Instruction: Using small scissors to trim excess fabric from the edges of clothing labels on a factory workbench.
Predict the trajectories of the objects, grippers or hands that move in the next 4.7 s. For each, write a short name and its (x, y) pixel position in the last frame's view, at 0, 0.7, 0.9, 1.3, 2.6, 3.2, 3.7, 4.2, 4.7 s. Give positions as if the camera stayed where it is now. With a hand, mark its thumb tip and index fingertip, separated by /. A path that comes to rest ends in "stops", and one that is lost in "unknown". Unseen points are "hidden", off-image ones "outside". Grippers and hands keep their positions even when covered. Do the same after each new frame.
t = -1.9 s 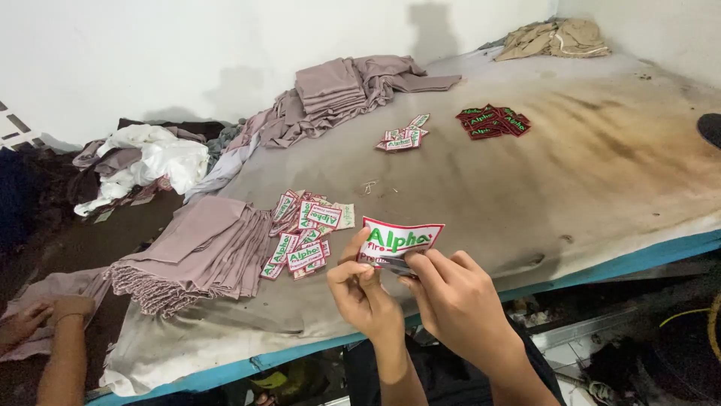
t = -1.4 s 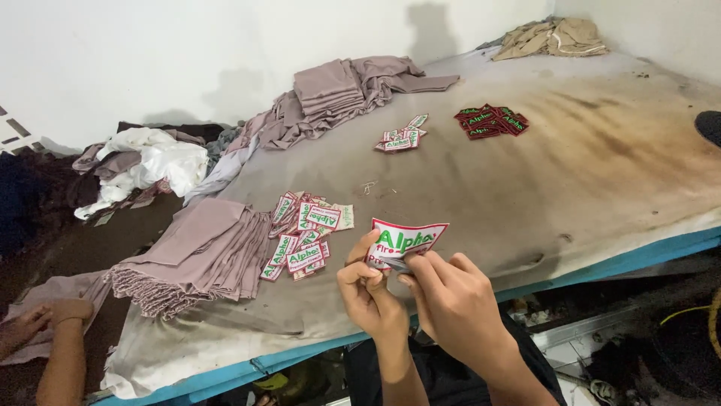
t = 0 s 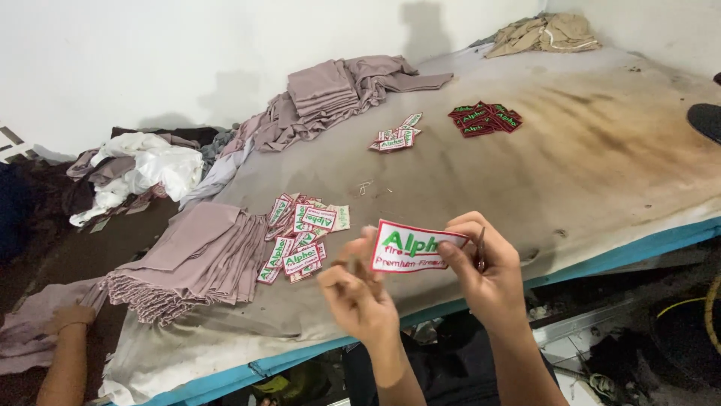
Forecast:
white Alpha label with red border: (418, 248) (429, 247) (432, 247) (435, 245) (410, 216) (391, 215) (397, 220) (389, 224) (407, 226)
small dark thread scissors: (480, 248) (490, 246) (493, 245) (501, 245) (418, 256) (448, 238) (445, 235) (479, 231) (491, 228)
left hand: (350, 273)/(356, 283) (350, 266)/(371, 264) (359, 265)/(361, 247) (375, 267)/(381, 265) (392, 255)/(401, 263) (400, 265)/(409, 263) (414, 270)/(419, 268) (408, 276)/(413, 274) (420, 272)/(428, 273)
right hand: (442, 242)/(442, 248) (452, 240)/(455, 247) (454, 240)/(458, 246) (461, 238)/(464, 246) (416, 262)/(429, 265) (441, 251)/(452, 246) (440, 250)/(448, 240) (477, 241)/(469, 254) (466, 220)/(462, 248)

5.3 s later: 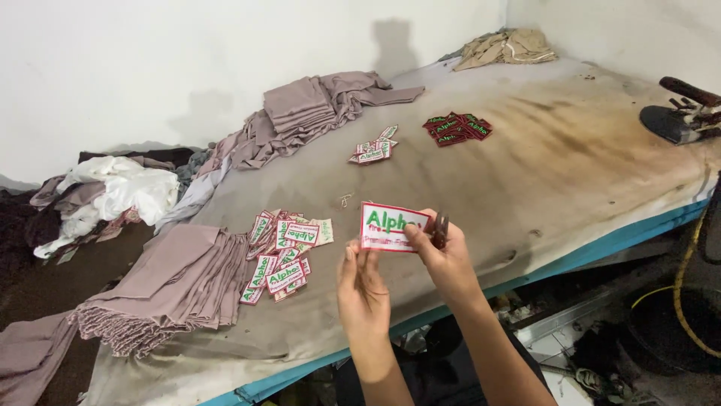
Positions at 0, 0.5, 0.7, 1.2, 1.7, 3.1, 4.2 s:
white Alpha label with red border: (394, 229) (413, 245) (416, 247) (415, 248) (411, 255) (392, 247) (409, 248)
small dark thread scissors: (439, 230) (466, 242) (471, 245) (470, 251) (466, 266) (382, 259) (394, 259)
left hand: (349, 253)/(357, 249) (350, 258)/(354, 258) (329, 258)/(302, 241) (374, 261)/(374, 254) (359, 271)/(363, 262) (352, 259)/(365, 255) (368, 264)/(377, 260)
right hand: (407, 225)/(409, 235) (432, 239)/(432, 244) (436, 241)/(438, 247) (434, 246)/(435, 245) (428, 256)/(433, 259) (386, 266)/(393, 267) (396, 264)/(409, 271)

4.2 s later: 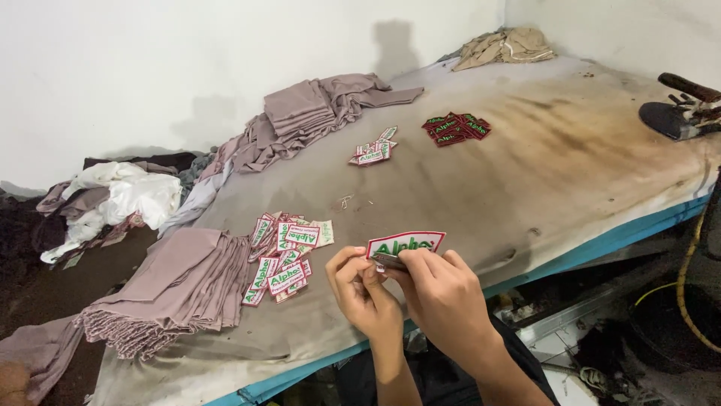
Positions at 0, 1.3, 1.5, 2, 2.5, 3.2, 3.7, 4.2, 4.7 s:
white Alpha label with red border: (404, 249) (402, 235) (412, 240) (406, 241) (401, 244) (398, 244) (395, 246) (390, 247) (384, 243)
small dark thread scissors: (390, 261) (404, 251) (402, 251) (404, 250) (402, 254) (399, 264) (397, 264) (393, 267) (393, 269)
left hand: (364, 266)/(374, 262) (375, 263)/(366, 260) (375, 262)/(368, 257) (376, 263)/(372, 268) (374, 269)/(368, 276) (374, 270)/(366, 271) (365, 272)/(354, 277) stops
right hand: (391, 266)/(405, 273) (401, 259)/(411, 253) (400, 258)/(411, 258) (402, 258)/(412, 258) (400, 265)/(410, 267) (396, 276)/(407, 274) (400, 276)/(403, 267) (392, 276)/(400, 266) (389, 280)/(396, 266)

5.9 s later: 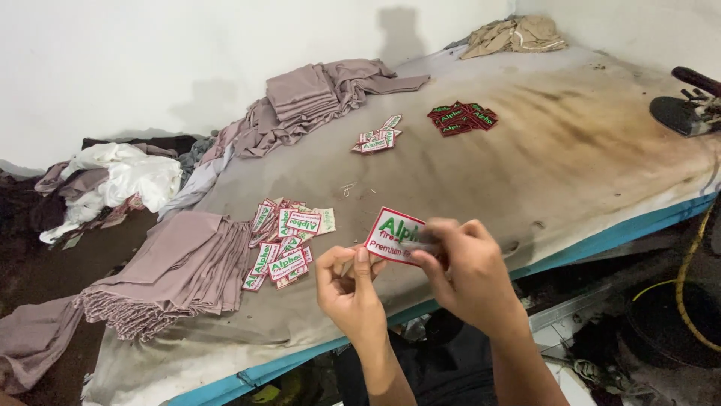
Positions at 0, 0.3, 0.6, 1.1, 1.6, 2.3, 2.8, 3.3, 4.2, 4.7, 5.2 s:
white Alpha label with red border: (400, 237) (408, 237) (406, 231) (383, 224) (386, 222) (378, 217) (388, 221) (369, 222) (370, 227) stops
small dark thread scissors: (429, 242) (460, 240) (450, 223) (398, 250) (395, 247) (404, 249) (393, 253) (401, 242) (395, 242) (392, 248) (393, 248)
left hand: (359, 252)/(354, 256) (357, 254)/(354, 251) (377, 245)/(388, 236) (350, 251)/(367, 235) (360, 250)/(371, 234) (356, 248)/(374, 244) (364, 249)/(379, 252) (349, 254)/(360, 250) (371, 246)/(364, 232) stops
right hand: (416, 254)/(425, 234) (430, 235)/(436, 246) (430, 231)/(455, 214) (401, 257)/(410, 259) (396, 258)/(402, 246) (403, 258)/(415, 262) (400, 258)/(405, 263) (401, 253)/(407, 243) (395, 253)/(407, 262) stops

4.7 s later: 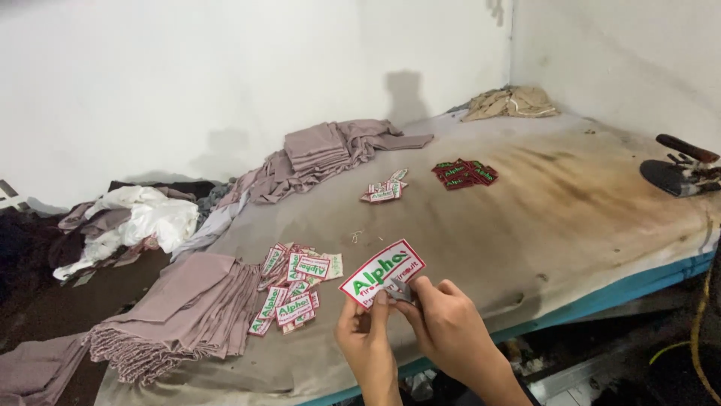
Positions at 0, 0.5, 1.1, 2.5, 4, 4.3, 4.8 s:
left hand: (381, 289)/(379, 277) (380, 289)/(377, 279) (368, 296)/(382, 282) (378, 296)/(385, 302) (369, 301)/(376, 303) stops
right hand: (401, 302)/(416, 311) (405, 299)/(416, 309) (397, 304)/(405, 303) (394, 314)/(394, 310) (399, 310)/(403, 302) stops

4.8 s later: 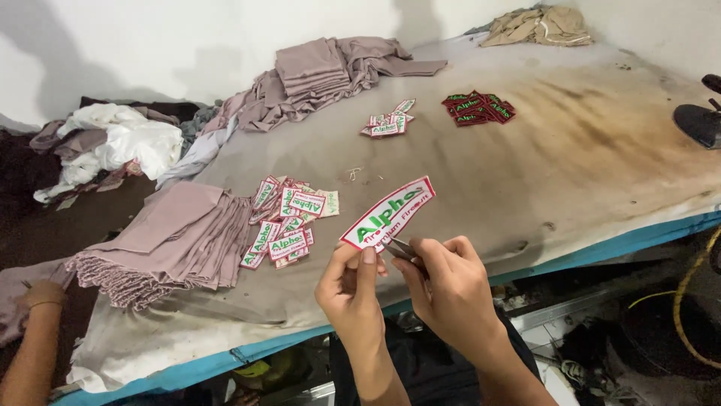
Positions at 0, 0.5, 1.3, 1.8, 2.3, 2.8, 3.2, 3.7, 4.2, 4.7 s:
small dark thread scissors: (403, 251) (399, 242) (397, 248) (407, 244) (419, 235) (415, 241) (408, 242) (408, 240) (409, 241) (415, 236)
left hand: (368, 250)/(377, 253) (377, 239)/(389, 255) (372, 242)/(385, 246) (370, 237)/(385, 246) (373, 237)/(390, 242) (372, 244)/(378, 235) (361, 245)/(368, 245) (364, 244)/(370, 246) (366, 243)/(373, 244) (372, 242)/(376, 242)
right hand: (401, 258)/(409, 253) (400, 251)/(402, 246) (404, 254)/(400, 251) (407, 252)/(415, 245) (419, 245)/(427, 242) (417, 250)/(420, 245) (408, 253)/(416, 247) (409, 251)/(415, 242) (411, 251)/(416, 242) (416, 247)/(419, 238)

